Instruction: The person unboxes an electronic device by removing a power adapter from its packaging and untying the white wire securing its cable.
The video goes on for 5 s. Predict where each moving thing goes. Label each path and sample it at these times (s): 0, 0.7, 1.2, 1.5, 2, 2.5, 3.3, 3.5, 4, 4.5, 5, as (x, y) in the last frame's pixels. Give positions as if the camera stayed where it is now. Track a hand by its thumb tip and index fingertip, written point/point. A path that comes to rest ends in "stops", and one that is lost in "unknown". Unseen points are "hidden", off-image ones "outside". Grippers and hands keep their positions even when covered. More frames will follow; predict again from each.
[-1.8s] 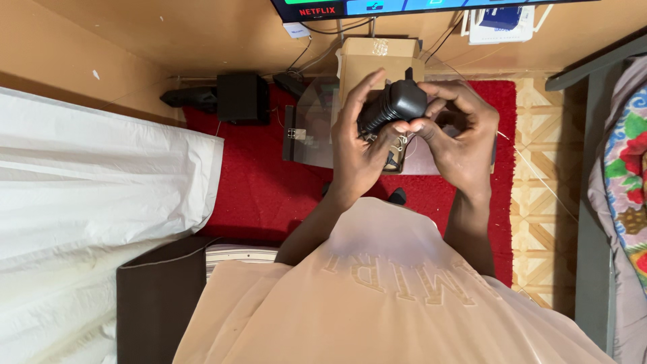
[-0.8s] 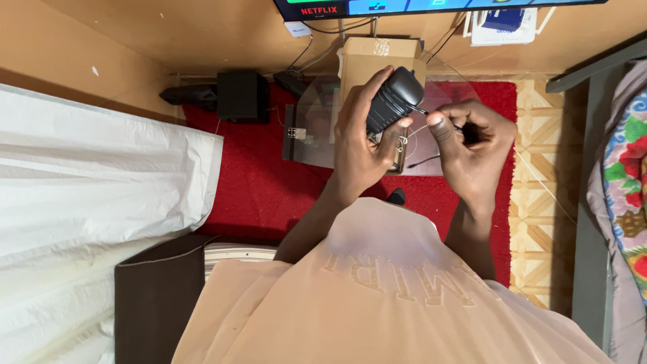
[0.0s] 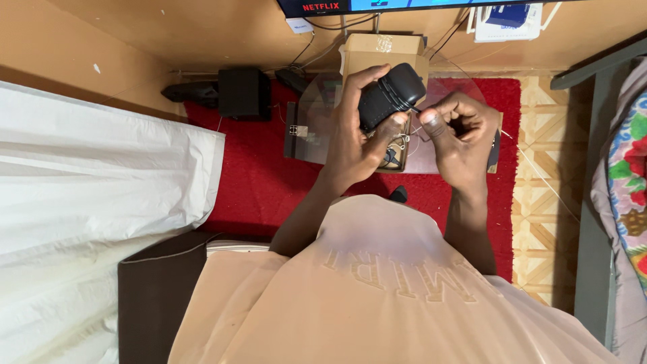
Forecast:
black power adapter with cord: (390, 96) (391, 99) (378, 101) (386, 110) (394, 107) (391, 106) (395, 112) (397, 111) (402, 104) (407, 101) (398, 100)
left hand: (405, 116)/(384, 70) (395, 117)/(384, 75) (375, 96)/(375, 79) (366, 91)/(398, 93) (370, 94)/(406, 95) (386, 94)/(403, 75) (389, 93)/(411, 87) (390, 93)/(415, 85) (426, 134)/(405, 82) (422, 124)/(402, 70) (420, 119)/(396, 64)
right hand: (421, 112)/(431, 124) (417, 106)/(425, 108) (409, 109)/(419, 109) (409, 111)/(416, 109) (415, 109)/(422, 99) (409, 104)/(412, 97) (411, 111)/(421, 110) (414, 109)/(424, 110) (422, 106)/(432, 103) (428, 104)/(438, 100) (418, 107)/(425, 104)

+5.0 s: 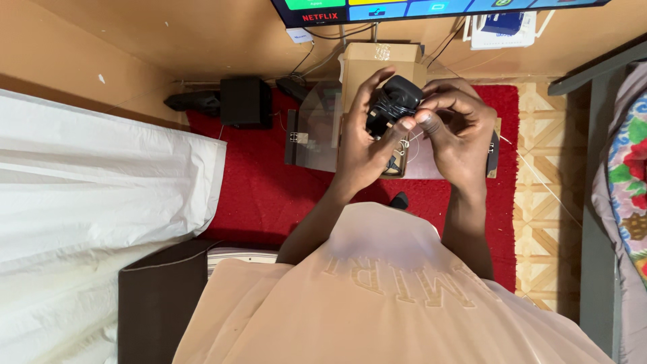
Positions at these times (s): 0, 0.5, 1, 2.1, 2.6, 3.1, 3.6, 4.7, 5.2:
black power adapter with cord: (394, 105) (390, 104) (391, 102) (392, 114) (395, 117) (400, 117) (402, 107) (399, 113) (388, 111)
left hand: (416, 124)/(392, 71) (403, 120)/(391, 82) (409, 116)/(390, 77) (378, 98)/(401, 107) (395, 111)/(403, 118) (401, 131)/(404, 88) (413, 127)/(391, 80) (397, 126)/(396, 95) (397, 125)/(386, 91)
right hand: (414, 112)/(421, 108) (412, 113)/(421, 108) (409, 111)/(419, 106) (409, 121)/(417, 117) (410, 119)/(421, 113) (407, 135)/(414, 101) (413, 123)/(427, 94) (414, 126)/(425, 111) (402, 125)/(413, 104)

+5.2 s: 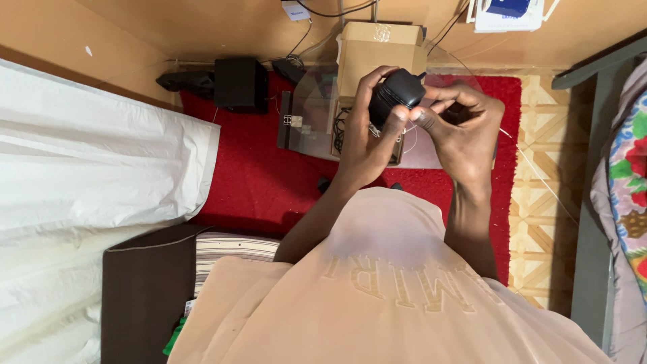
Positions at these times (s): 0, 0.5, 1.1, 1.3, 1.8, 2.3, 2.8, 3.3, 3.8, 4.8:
left hand: (405, 110)/(394, 74) (389, 97)/(394, 71) (391, 91)/(396, 72) (376, 88)/(392, 68) (362, 80)/(412, 93) (357, 83)/(409, 75) (387, 83)/(408, 68) (392, 80)/(412, 63) (386, 71)/(407, 60) (378, 72)/(405, 63)
right hand: (409, 112)/(421, 90) (409, 107)/(420, 96) (412, 99)/(419, 90) (421, 95)/(432, 90) (424, 99)/(425, 83) (415, 105)/(418, 96) (409, 97)/(413, 90) (420, 92)/(421, 85) (411, 93)/(419, 90) (418, 86)/(430, 82)

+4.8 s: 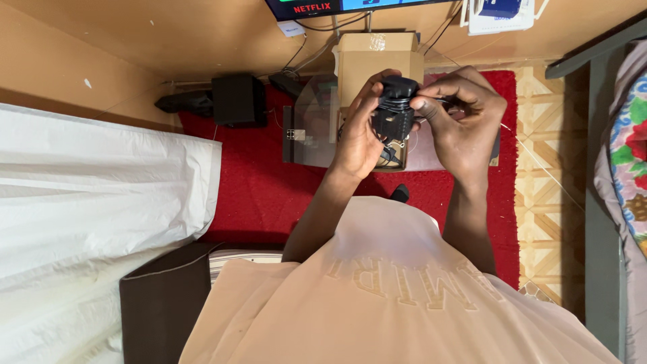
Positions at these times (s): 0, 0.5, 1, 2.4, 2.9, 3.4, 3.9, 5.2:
black power adapter with cord: (394, 107) (393, 106) (399, 101) (396, 116) (390, 118) (401, 142) (407, 135) (394, 125)
left hand: (372, 88)/(397, 76) (413, 120)/(401, 82) (406, 109)/(406, 92) (404, 139)/(416, 123) (416, 137)/(415, 126) (405, 172)/(418, 146) (402, 142)/(412, 154) (388, 117)/(404, 103)
right hand: (411, 98)/(423, 93) (415, 106)/(420, 101) (412, 115)/(419, 103) (421, 121)/(429, 112) (415, 116)/(420, 110) (420, 159)/(414, 114) (420, 140)/(420, 105) (419, 122)/(414, 100)

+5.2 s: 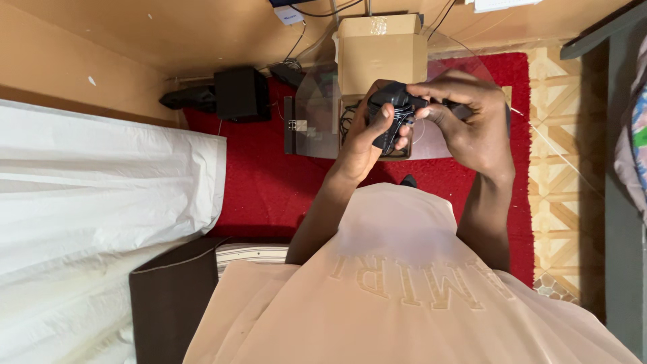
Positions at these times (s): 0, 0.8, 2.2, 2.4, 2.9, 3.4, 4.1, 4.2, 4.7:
black power adapter with cord: (393, 115) (389, 119) (384, 106) (389, 102) (395, 86) (395, 81) (395, 89) (396, 90) (400, 101)
left hand: (387, 108)/(403, 92) (362, 92)/(406, 95) (391, 101)/(391, 77) (383, 99)/(392, 87) (379, 76)/(398, 72) (392, 71)/(406, 79) (375, 68)/(408, 79) (377, 70)/(412, 76) (374, 77)/(422, 82)
right hand: (420, 111)/(413, 89) (417, 105)/(414, 95) (416, 95)/(413, 92) (416, 98)/(415, 89) (413, 90)/(420, 82) (419, 82)/(417, 77) (421, 88)/(423, 81) (424, 89)/(426, 84) (424, 108)/(430, 97)

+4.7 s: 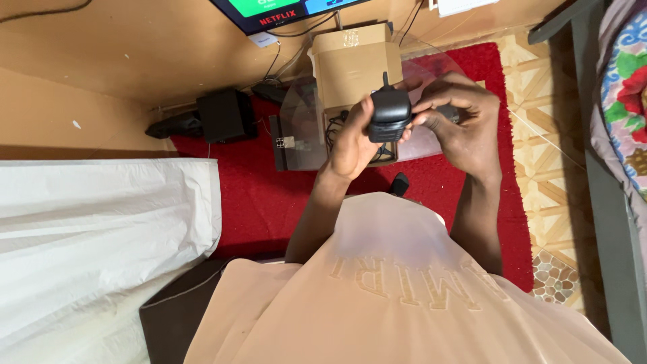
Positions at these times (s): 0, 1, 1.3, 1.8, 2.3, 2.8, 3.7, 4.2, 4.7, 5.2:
black power adapter with cord: (388, 114) (398, 122) (397, 127) (403, 123) (382, 106) (364, 102) (382, 123) (386, 124) (387, 133) (392, 128)
left hand: (361, 97)/(407, 94) (376, 112)/(402, 100) (396, 123)/(410, 109) (401, 135)/(415, 104) (396, 123)/(393, 87) (383, 123)/(370, 84) (401, 137)/(388, 108) (404, 137)/(393, 109) (409, 151)/(398, 125) (410, 148)/(401, 119)
right hand: (413, 118)/(417, 108) (406, 129)/(418, 115) (404, 137)/(417, 120) (414, 111)/(437, 67) (414, 102)/(446, 93) (407, 112)/(403, 85) (401, 119)/(399, 88) (412, 111)/(402, 103) (402, 125)/(405, 107) (402, 118)/(414, 110)

